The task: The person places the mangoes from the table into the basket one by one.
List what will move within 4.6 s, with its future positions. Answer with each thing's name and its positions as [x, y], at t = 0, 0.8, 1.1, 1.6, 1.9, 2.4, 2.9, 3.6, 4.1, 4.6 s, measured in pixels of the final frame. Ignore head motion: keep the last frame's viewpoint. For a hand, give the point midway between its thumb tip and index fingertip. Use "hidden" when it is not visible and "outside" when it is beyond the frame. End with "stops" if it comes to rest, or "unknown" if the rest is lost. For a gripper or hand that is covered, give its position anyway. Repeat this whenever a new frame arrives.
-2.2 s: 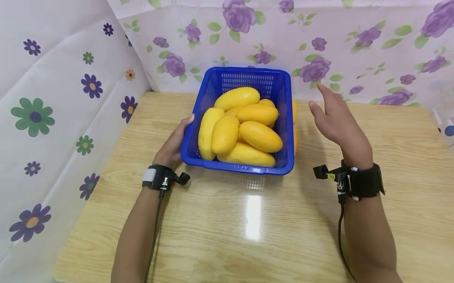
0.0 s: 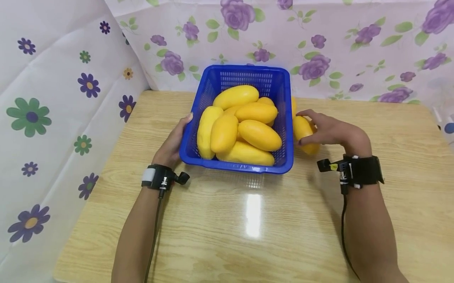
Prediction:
yellow-orange mango: [306, 135] [304, 120] [285, 124] [264, 136] [254, 145] [249, 150] stops
right hand: [291, 130] [292, 116] [273, 123] [253, 136] [246, 146] [243, 151] [247, 148] [281, 102] [289, 96] [285, 99]

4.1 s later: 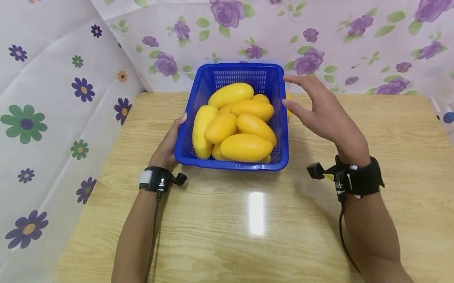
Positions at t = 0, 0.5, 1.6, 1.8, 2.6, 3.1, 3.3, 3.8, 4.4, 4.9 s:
yellow-orange mango: [289, 106] [289, 106] [289, 106] [289, 104] [288, 103] [288, 102] [290, 98] [303, 82] [288, 80] [276, 86]
right hand: [280, 92] [277, 96] [284, 97] [283, 98] [272, 101] [276, 99] [280, 97] [296, 81] [281, 78] [269, 87]

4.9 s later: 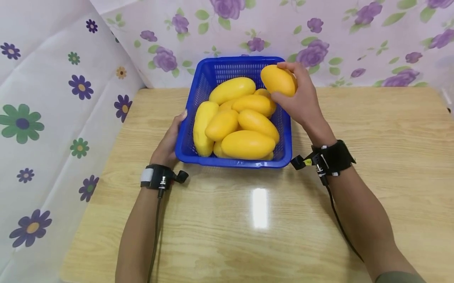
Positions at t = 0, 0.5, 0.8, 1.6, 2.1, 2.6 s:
yellow-orange mango: [278, 81] [270, 87] [269, 89] [270, 105] stops
right hand: [271, 81] [265, 87] [264, 89] [262, 102] [263, 93] [263, 92]

